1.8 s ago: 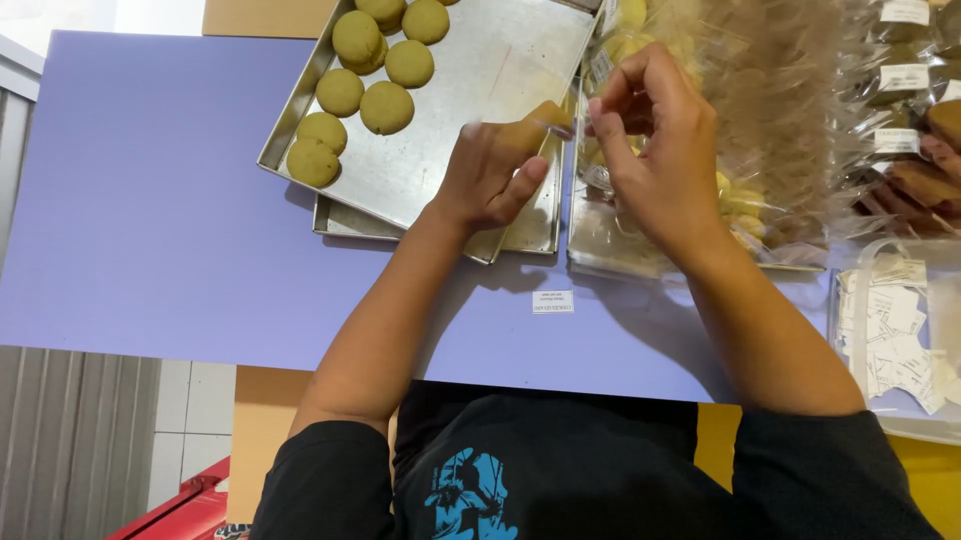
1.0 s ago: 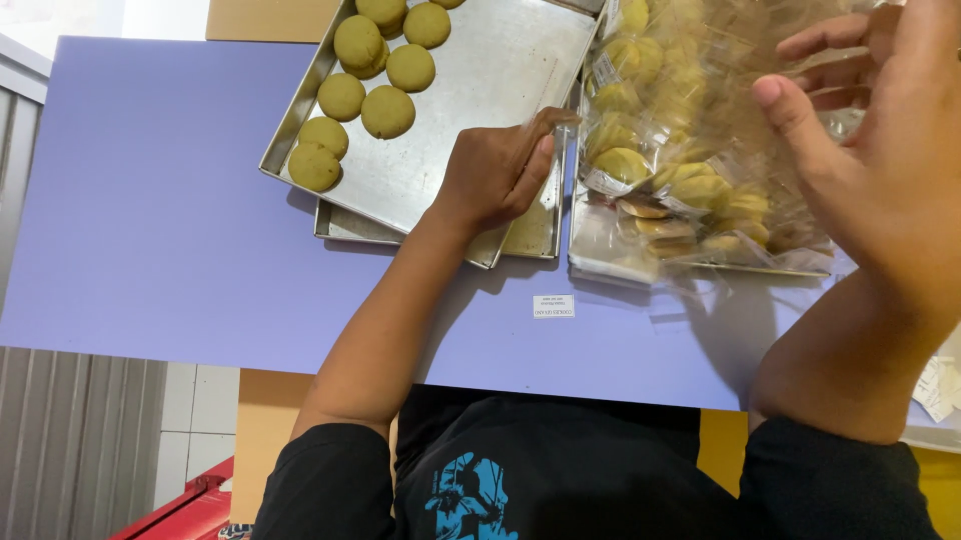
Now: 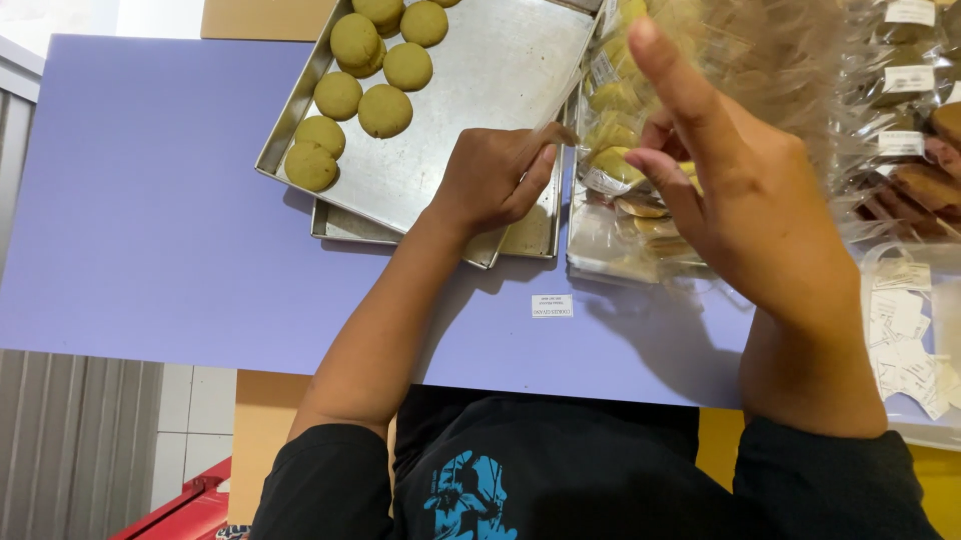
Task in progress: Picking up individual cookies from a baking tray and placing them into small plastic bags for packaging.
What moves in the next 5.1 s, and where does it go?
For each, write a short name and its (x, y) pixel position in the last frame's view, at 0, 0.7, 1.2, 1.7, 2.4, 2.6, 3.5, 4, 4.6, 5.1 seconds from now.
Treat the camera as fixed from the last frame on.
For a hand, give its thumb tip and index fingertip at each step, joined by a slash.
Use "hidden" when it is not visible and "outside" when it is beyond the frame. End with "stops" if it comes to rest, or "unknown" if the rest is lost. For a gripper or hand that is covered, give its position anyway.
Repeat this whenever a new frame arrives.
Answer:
small clear plastic bag: (553, 135) (566, 116) (564, 115) (564, 113) (581, 151) (549, 160) (482, 184) (508, 115) (557, 112) (565, 145)
round green cookie: (407, 67) (407, 67) (407, 67) (407, 67) (407, 67) (407, 67) (463, 103) (532, 62) (665, 48) (650, 59)
left hand: (548, 148)/(568, 143) (560, 144)/(536, 167) (557, 144)/(535, 166) (557, 144)/(535, 165) (564, 168)/(555, 174) (535, 177)/(529, 184) (502, 178)/(503, 189) (501, 129)/(537, 117) (549, 138)/(546, 158) (565, 134)/(531, 165)
right hand: (634, 154)/(651, 43) (664, 202)/(632, 130) (666, 210)/(642, 136) (663, 217)/(646, 136) (567, 8)/(563, 35) (470, 27)/(449, 30) (456, 134)/(446, 84) (520, 62)/(527, 45) (678, 60)/outside (655, 68)/(663, 43)

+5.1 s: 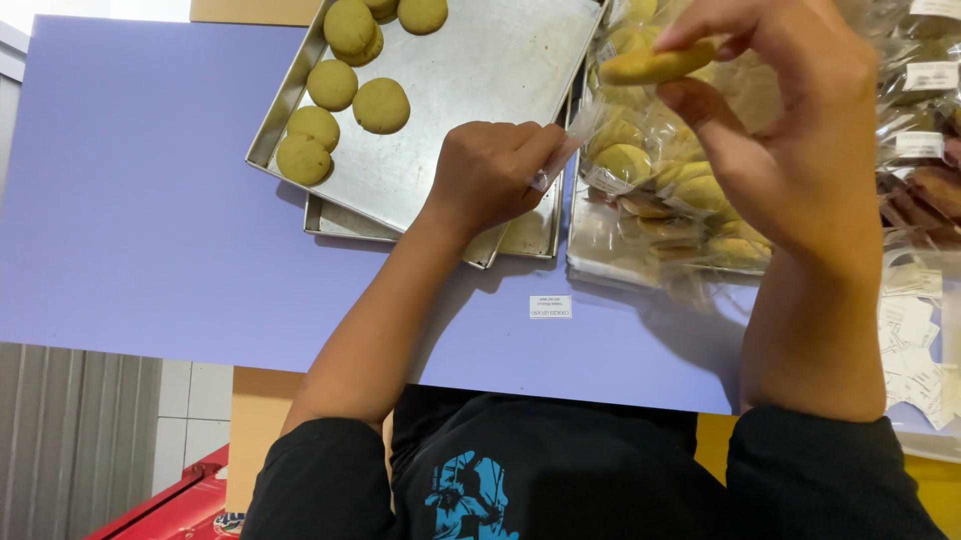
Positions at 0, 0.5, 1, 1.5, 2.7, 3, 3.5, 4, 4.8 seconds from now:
small clear plastic bag: (565, 147) (573, 149) (580, 146) (574, 134) (550, 91) (551, 110) (576, 110) (586, 105) (595, 101)
round green cookie: (656, 63) (579, 117) (642, 131) (616, 133) (675, 53) (618, 110) (596, 117) (612, 100) (609, 95)
left hand: (565, 135)/(529, 166) (562, 136)/(578, 132) (576, 129)/(549, 128) (570, 121)/(535, 130) (550, 116)/(553, 114) (545, 103)/(542, 91) (484, 117)/(555, 75) (479, 126)/(570, 75) (570, 132)/(573, 87)
right hand: (661, 71)/(671, 46) (600, 115)/(598, 100) (652, 137)/(655, 114) (645, 134)/(639, 139) (682, 66)/(721, 17) (623, 114)/(648, 47) (605, 104)/(634, 41) (624, 82)/outside (622, 70)/outside

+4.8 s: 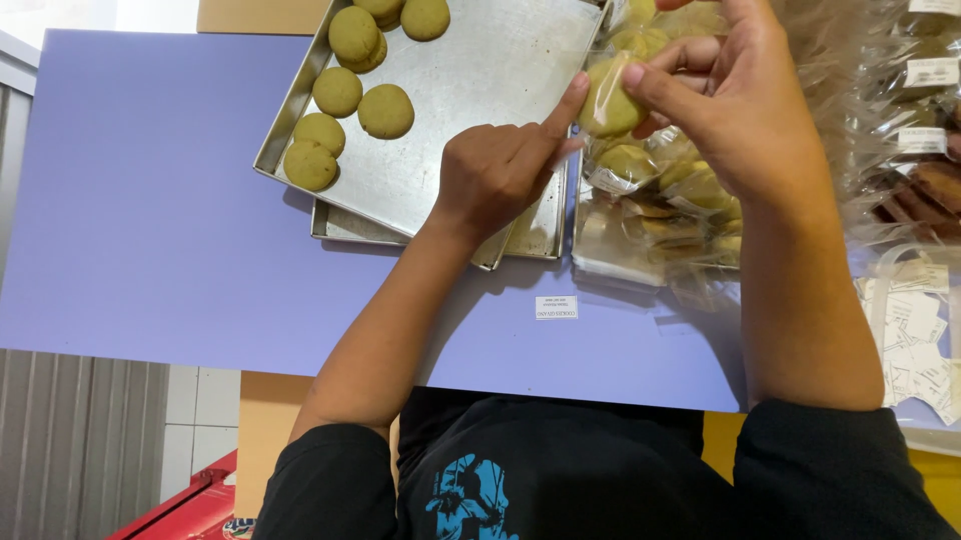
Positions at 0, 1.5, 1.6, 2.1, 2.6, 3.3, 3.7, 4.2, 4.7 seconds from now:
small clear plastic bag: (598, 102) (496, 53) (498, 51) (534, 117) (551, 126) stops
round green cookie: (613, 96) (571, 92) (569, 84) (587, 89) (589, 93) (603, 91) stops
left hand: (573, 133)/(577, 89) (490, 75)/(496, 52) (492, 75)/(497, 52) (536, 108)/(549, 82) (560, 134)/(566, 118) (556, 132)/(560, 117) (557, 134)/(564, 114) (554, 136)/(547, 147) (560, 135)/(555, 144)
right hand: (624, 71)/outside (641, 25)/(572, 71) (623, 54)/(575, 65) (572, 93)/(590, 63) (583, 91)/(586, 70) (590, 92)/(605, 71) (588, 104)/(605, 86) (586, 111)/(602, 81) (586, 100)/(603, 76)

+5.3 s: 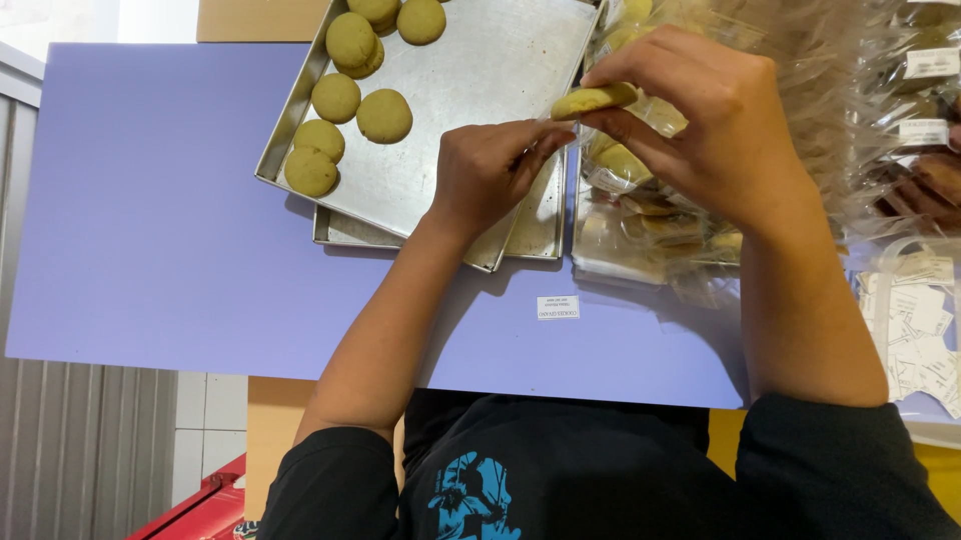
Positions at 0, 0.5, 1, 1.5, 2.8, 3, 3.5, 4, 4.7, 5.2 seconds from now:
small clear plastic bag: (553, 127) (552, 131) (551, 135) (564, 128) (553, 125) (552, 120) (552, 122) (544, 133) (541, 113) (537, 97)
round green cookie: (593, 100) (600, 95) (590, 110) (586, 120) (565, 131) (562, 124) (553, 127) (546, 148) (539, 131) (531, 117)
left hand: (560, 137)/(562, 135) (565, 138)/(557, 140) (566, 136)/(550, 139) (570, 137)/(567, 109) (560, 138)/(554, 109) (557, 135)/(555, 102) (562, 127)/(562, 111) (571, 154)/(566, 134) (556, 130)/(543, 132) (543, 123)/(536, 112)
right hand: (579, 105)/(592, 89) (581, 99)/(600, 83) (580, 101)/(593, 88) (580, 125)/(591, 105) (565, 133)/(560, 110) (565, 135)/(560, 102) (584, 92)/(577, 115) (573, 110)/(571, 128) (560, 101)/outside (586, 88)/(585, 62)

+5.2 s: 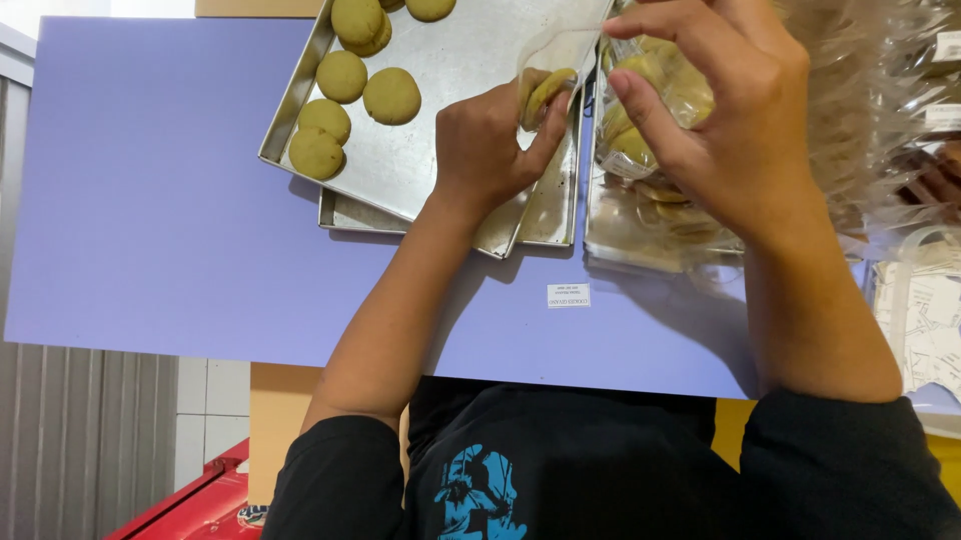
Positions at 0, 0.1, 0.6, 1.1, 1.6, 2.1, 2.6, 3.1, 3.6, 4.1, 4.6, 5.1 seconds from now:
small clear plastic bag: (556, 75) (561, 75) (567, 109) (614, 113) (619, 178) (596, 160) (602, 122) (566, 74) (567, 73) (567, 75) (571, 80) (587, 101)
round green cookie: (548, 96) (555, 94) (561, 108) (611, 122) (609, 187) (590, 172) (589, 143) (559, 98) (560, 97) (560, 97) (563, 102) (571, 119)
small white printed label: (568, 295) (568, 295) (568, 295) (568, 295) (568, 295) (568, 295) (568, 295) hidden hidden hidden (584, 178) outside
left hand: (561, 102)/(553, 91) (564, 102)/(554, 91) (564, 123)/(559, 86) (598, 152)/(575, 93) (606, 209)/(576, 176) (609, 186)/(573, 175) (606, 158)/(540, 169) (577, 104)/(517, 139) (579, 105)/(517, 139) (579, 107)/(520, 139) (582, 110)/(522, 141) (589, 128)/(526, 151)
right hand: (613, 62)/(615, 33) (608, 80)/(599, 40) (595, 91)/(583, 109) (631, 103)/(647, 103) (636, 164)/(632, 166) (612, 146)/(614, 153) (662, 95)/(637, 91) (556, 277)/(537, 282) (561, 276)/(547, 293) (568, 280)/(557, 296) (601, 174)/(601, 174) outside

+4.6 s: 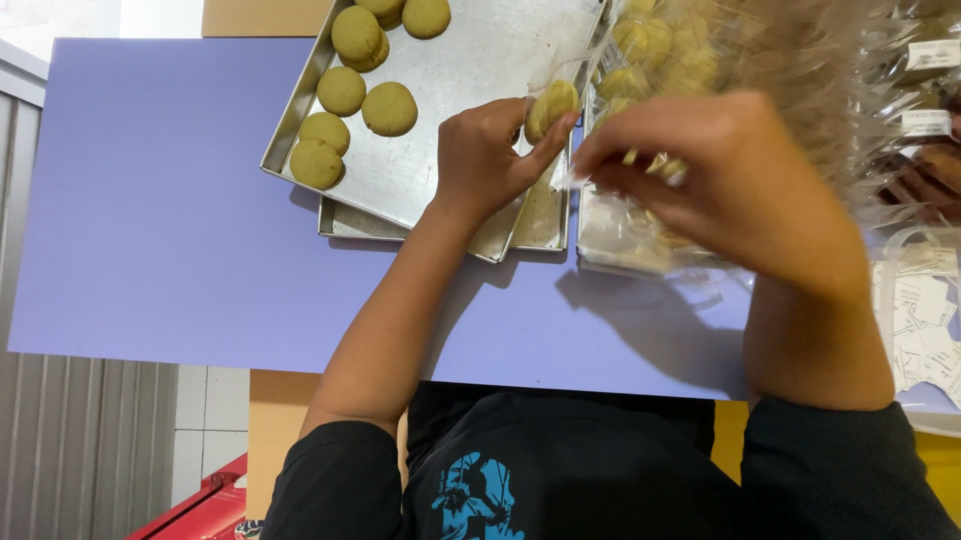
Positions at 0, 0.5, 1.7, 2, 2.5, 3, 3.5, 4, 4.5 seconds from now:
small clear plastic bag: (559, 90) (575, 110) (590, 141) (591, 146) (583, 148) stops
round green cookie: (551, 111) (560, 127) (579, 149) (580, 150) (567, 150) stops
small white printed label: (568, 177) (696, 8) (599, 146) (592, 152) (592, 149) (589, 146) (588, 148) (593, 140) (587, 145)
left hand: (569, 118)/(513, 148) (577, 135)/(517, 158) (593, 165)/(543, 170) (592, 167)/(545, 170) (588, 162)/(545, 172) (592, 167)/(546, 173) stops
right hand: (586, 176)/(586, 175) (718, 5)/outside (624, 135)/(620, 129) (621, 132)/(609, 130) (605, 210)/(593, 144) (602, 150)/(594, 141) (596, 168)/(590, 150) (589, 166)/(583, 152) (589, 170)/(582, 153)

